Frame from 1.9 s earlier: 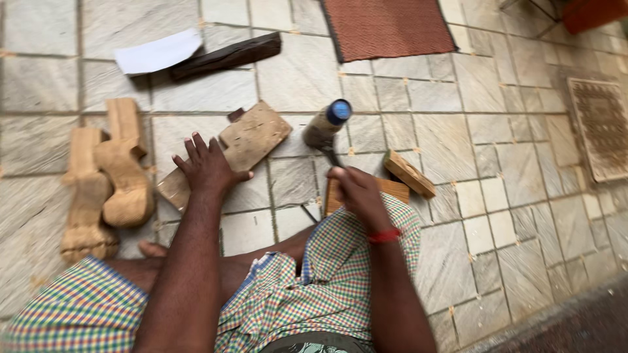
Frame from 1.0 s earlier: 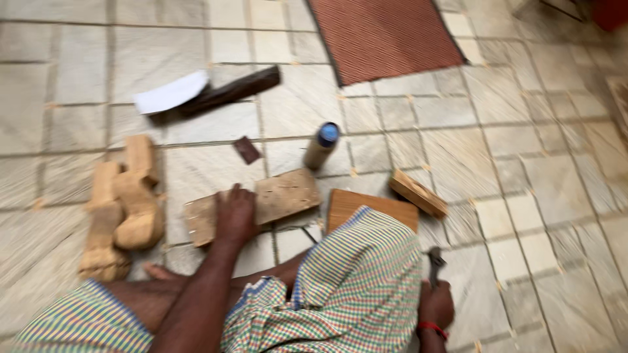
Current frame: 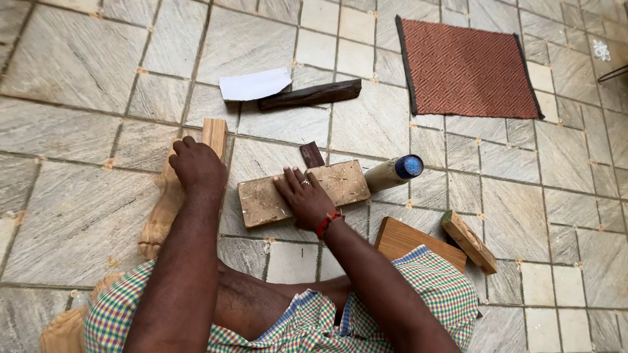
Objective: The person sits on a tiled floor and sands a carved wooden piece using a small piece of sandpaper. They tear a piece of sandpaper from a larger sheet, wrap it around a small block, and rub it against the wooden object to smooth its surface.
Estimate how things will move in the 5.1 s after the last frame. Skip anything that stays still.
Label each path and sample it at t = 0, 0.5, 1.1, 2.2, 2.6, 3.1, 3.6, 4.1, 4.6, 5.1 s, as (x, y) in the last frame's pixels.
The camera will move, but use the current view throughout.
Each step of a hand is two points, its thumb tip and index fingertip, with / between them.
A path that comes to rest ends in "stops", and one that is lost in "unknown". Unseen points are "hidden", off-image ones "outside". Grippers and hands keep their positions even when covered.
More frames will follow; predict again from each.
notched wooden plank: (304, 194) (323, 135) (497, 160) (516, 178) (524, 174) (522, 174) (314, 205) (304, 217) stops
carved wooden leg with smooth rounded foot: (213, 162) (213, 162) (213, 162) (213, 162) (213, 162) (213, 162) (213, 162) (211, 162) (249, 181) (299, 191)
left hand: (219, 163)/(193, 155) (219, 156)/(198, 140) (317, 203)/(318, 204) (317, 193)/(317, 189) (338, 157)/(336, 154) (358, 181)/(357, 157) (170, 118)/(174, 109) (217, 168)/(192, 148) (254, 159)/(219, 163) (262, 195)/(275, 149)
right hand: (291, 226)/(271, 174) (328, 162)/(330, 131) (506, 218)/(477, 188) (517, 219)/(505, 186) (517, 215)/(502, 196) (517, 231)/(504, 203) (300, 235)/(290, 194) (298, 245)/(284, 209) (268, 243)/(288, 191) (335, 184)/(327, 193)

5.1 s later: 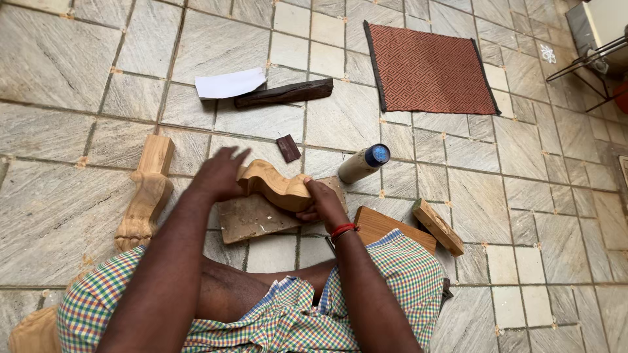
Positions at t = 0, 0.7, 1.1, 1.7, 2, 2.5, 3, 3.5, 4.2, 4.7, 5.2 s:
carved wooden leg with smooth rounded foot: (275, 184) (266, 175) stops
white sandpaper sheet: (235, 81) (243, 76) (274, 75) (324, 203) (319, 229) (309, 248) (304, 227) (303, 227) (305, 227) (309, 219) (297, 202)
left hand: (239, 192)/(251, 146) (222, 100)/(225, 82) (260, 109)/(258, 110) (294, 213)/(296, 202) (282, 230)/(288, 223) (285, 240)/(281, 223) (283, 221)/(279, 199) (284, 221)/(275, 203) (290, 220)/(286, 191) (288, 190)/(289, 174) (252, 178)/(262, 174)
right hand: (309, 178)/(304, 188) (315, 181)/(319, 172) (330, 163)/(323, 156) (329, 203)/(324, 194) (341, 220)/(329, 205) (326, 235)/(314, 228) (308, 219)/(310, 199) (311, 219)/(310, 204) (315, 216)/(317, 204) (326, 208)/(323, 199) (327, 229)/(325, 205)

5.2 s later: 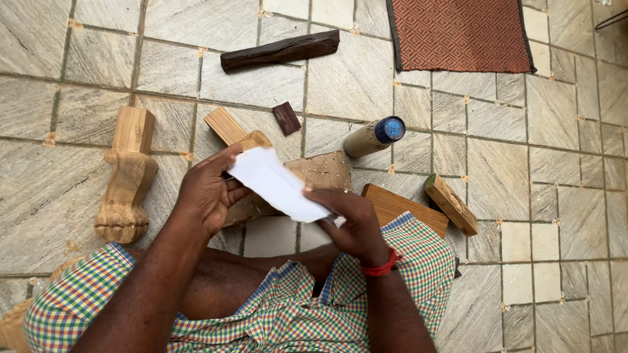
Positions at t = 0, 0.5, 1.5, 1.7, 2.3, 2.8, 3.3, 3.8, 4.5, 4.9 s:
white sandpaper sheet: (278, 184) (301, 168) (323, 194) (323, 194) (303, 202) (302, 212) (309, 205) (310, 205) (313, 211) (314, 205)
left hand: (227, 154)/(239, 148) (259, 161)/(258, 165) (275, 172)/(267, 150) (247, 204)/(236, 180) (292, 233)/(287, 197) (289, 233)/(281, 190) (297, 207)/(274, 186) (300, 206)/(285, 175) (303, 207)/(282, 178) (298, 204)/(286, 177)
right hand: (314, 214)/(312, 186) (342, 178)/(334, 171) (337, 190)/(344, 178) (337, 188)/(339, 184) (311, 179)/(311, 150) (288, 190)/(281, 168) (299, 184)/(305, 163) (302, 179)/(297, 167) (298, 171)/(294, 170) (300, 170)/(303, 156)

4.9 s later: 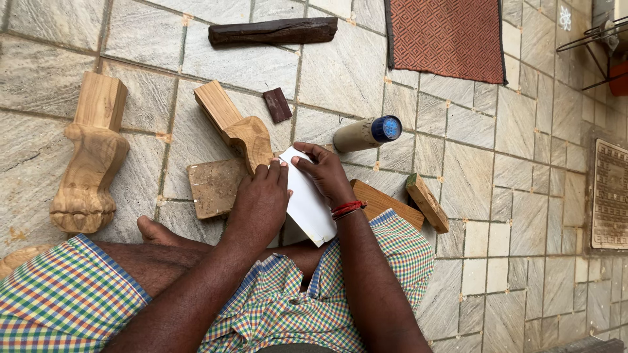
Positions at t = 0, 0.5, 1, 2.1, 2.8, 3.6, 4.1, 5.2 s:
white sandpaper sheet: (305, 197) (308, 193) (308, 211) (315, 210) (316, 198) (315, 189) (312, 176) (310, 165)
left hand: (290, 195)/(279, 166) (292, 183)/(283, 155) (314, 179)/(312, 173) (323, 198)/(311, 185) (320, 192)/(309, 186) (316, 196)/(308, 187) (311, 198)/(298, 187) (314, 191)/(299, 185)
right hand: (293, 160)/(296, 145) (303, 153)/(304, 135) (339, 185)/(338, 167) (352, 176)/(344, 170) (343, 178)/(330, 167) (340, 178)/(325, 174) (337, 177)/(321, 172) (333, 183)/(319, 179)

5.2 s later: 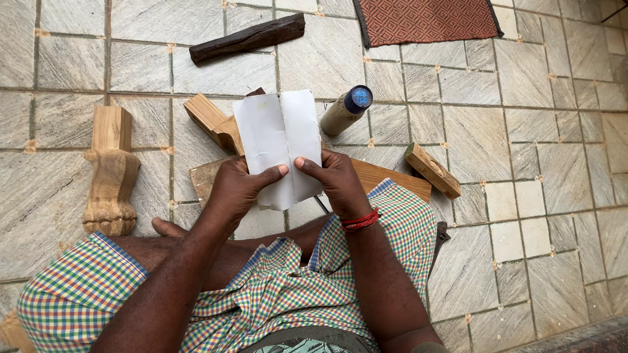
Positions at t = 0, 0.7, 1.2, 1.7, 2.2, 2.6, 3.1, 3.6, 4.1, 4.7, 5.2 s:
white sandpaper sheet: (280, 148) (272, 145) (274, 144) (281, 151) (287, 149) (330, 127) (221, 88) (210, 98) (210, 100) (222, 83) (283, 136)
left hand: (284, 170)/(277, 170) (277, 164)/(269, 166) (277, 166)/(271, 166) (284, 171)/(275, 168) (284, 174)/(278, 172) (302, 216)/(301, 211) (194, 112)/(201, 117) (209, 127)/(200, 129) (213, 125)/(207, 130) (213, 100)/(207, 92) (272, 148)/(273, 131)
right hand: (300, 159)/(295, 161) (309, 155)/(301, 146) (303, 161)/(296, 156) (301, 161)/(295, 166) (311, 154)/(306, 159) (341, 138)/(336, 138) (232, 81)/(235, 87) (220, 90)/(227, 96) (227, 90)/(231, 86) (255, 116)/(254, 106) (293, 133)/(332, 90)

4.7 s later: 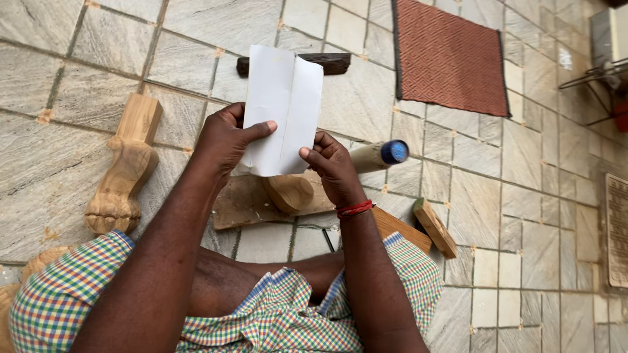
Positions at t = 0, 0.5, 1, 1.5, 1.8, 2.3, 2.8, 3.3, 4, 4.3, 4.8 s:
white sandpaper sheet: (281, 113) (336, 182) (322, 190) (306, 197) (304, 193) (303, 196) (301, 198) (308, 204) (305, 214) (311, 197) (315, 203)
left hand: (271, 130)/(262, 116) (324, 192)/(323, 171) (320, 187)/(314, 176) (306, 163)/(313, 170) (314, 170)/(315, 171) (315, 176)/(316, 175) (311, 175)/(312, 185) (319, 178)/(311, 191) (324, 173)/(308, 181) (308, 168)/(309, 169) (302, 231)/(321, 173)
right hand: (304, 151)/(302, 139) (350, 182)/(396, 150) (336, 189)/(347, 168) (332, 190)/(324, 177) (332, 193)/(319, 176) (313, 204)/(308, 181) (316, 208)/(314, 184) (332, 202)/(327, 197) (327, 203)/(331, 208) (336, 193)/(335, 191) (337, 202)/(339, 175)

